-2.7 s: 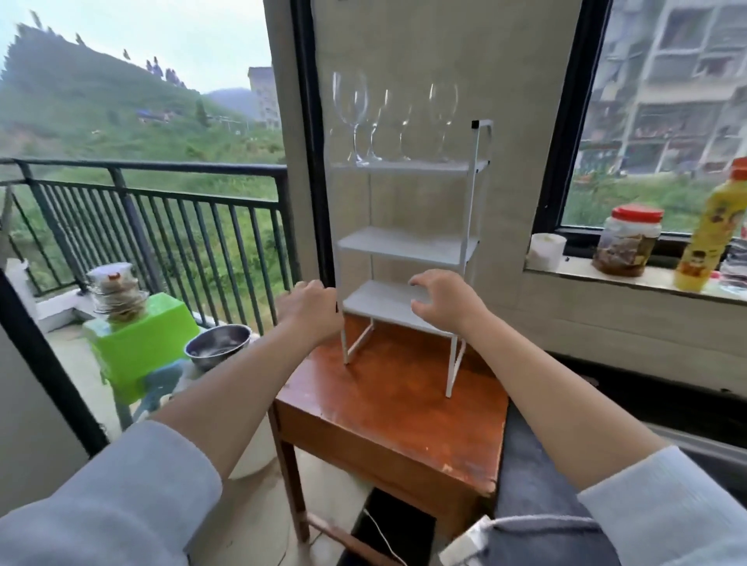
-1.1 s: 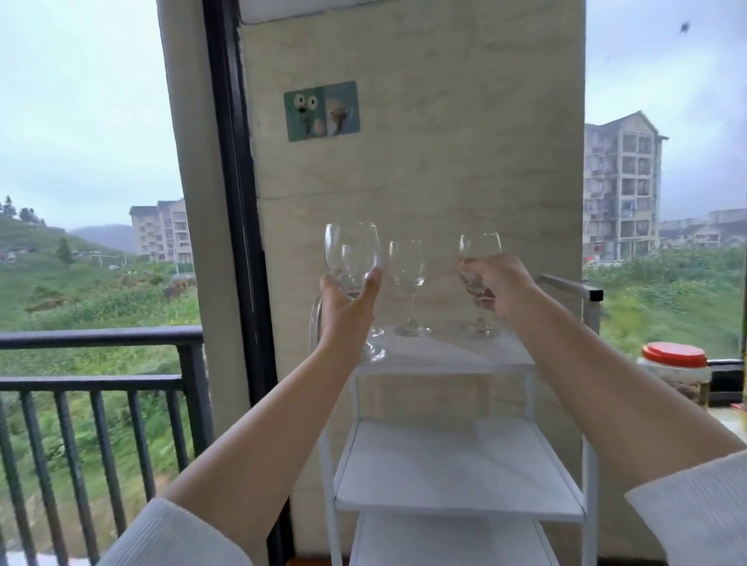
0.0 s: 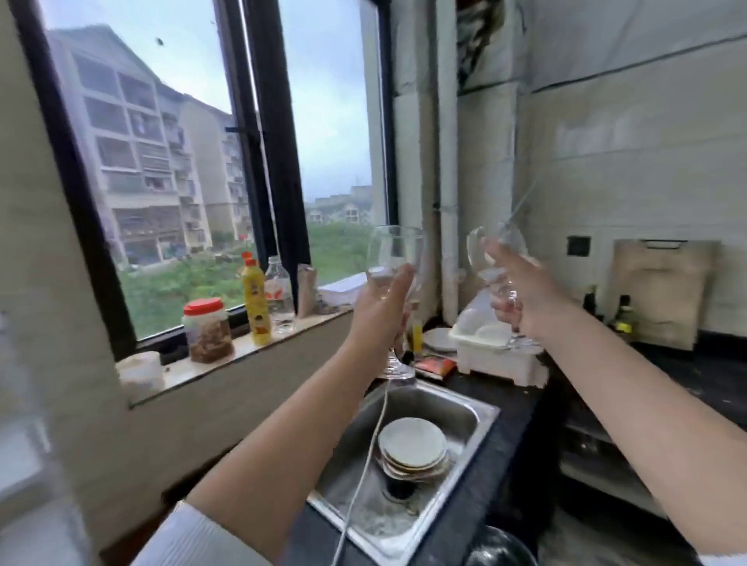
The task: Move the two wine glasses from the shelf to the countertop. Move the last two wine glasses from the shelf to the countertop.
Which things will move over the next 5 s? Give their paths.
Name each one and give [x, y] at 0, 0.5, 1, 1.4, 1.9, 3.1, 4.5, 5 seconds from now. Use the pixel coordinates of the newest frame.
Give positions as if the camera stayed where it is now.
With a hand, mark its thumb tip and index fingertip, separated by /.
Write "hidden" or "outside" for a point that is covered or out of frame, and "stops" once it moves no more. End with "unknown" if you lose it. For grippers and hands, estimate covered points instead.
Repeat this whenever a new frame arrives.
clear wine glass: [394, 289] outside outside outside outside outside hidden hidden
clear wine glass: [500, 280] outside outside outside outside outside hidden hidden
left hand: [408, 263]/[408, 285] outside outside outside outside outside outside outside/[742, 404]
right hand: [475, 238]/[484, 263] outside outside outside outside outside outside outside/[734, 361]

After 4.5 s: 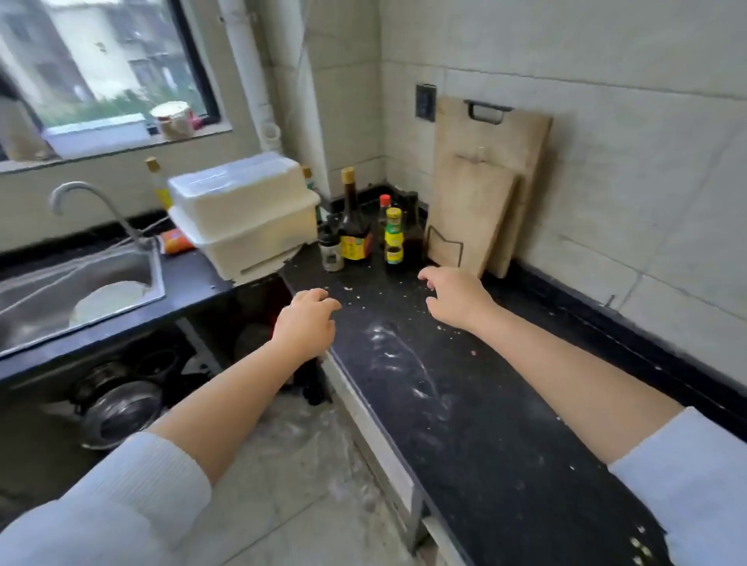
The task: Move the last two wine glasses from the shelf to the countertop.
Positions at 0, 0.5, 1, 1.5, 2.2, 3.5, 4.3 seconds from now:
left hand: [330, 315]/[338, 300] outside outside outside outside outside outside
right hand: [430, 294]/[419, 271] outside outside outside outside outside outside

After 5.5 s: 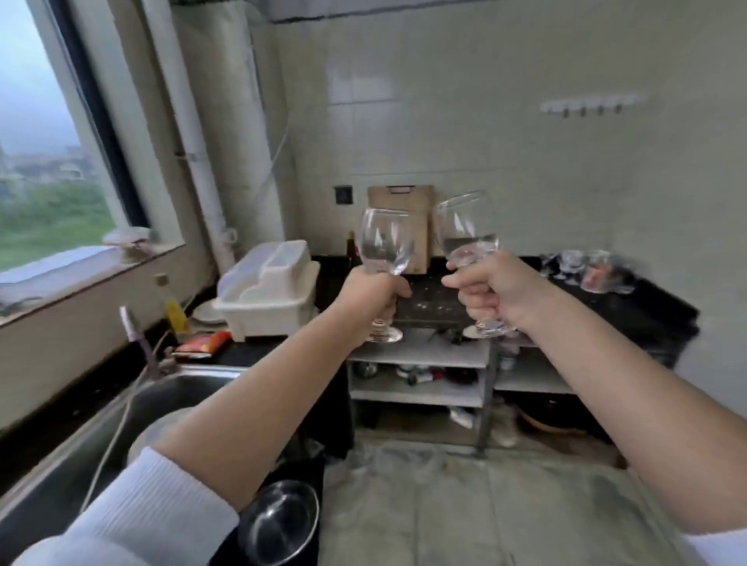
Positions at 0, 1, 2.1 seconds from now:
clear wine glass: [385, 266] [579, 217] [564, 247]
clear wine glass: [472, 257] [639, 213] [584, 266]
left hand: [404, 295]/[380, 284] [587, 231]/[579, 223] [566, 257]/[564, 249]
right hand: [441, 284]/[460, 264] [622, 208]/[632, 215] [576, 268]/[583, 261]

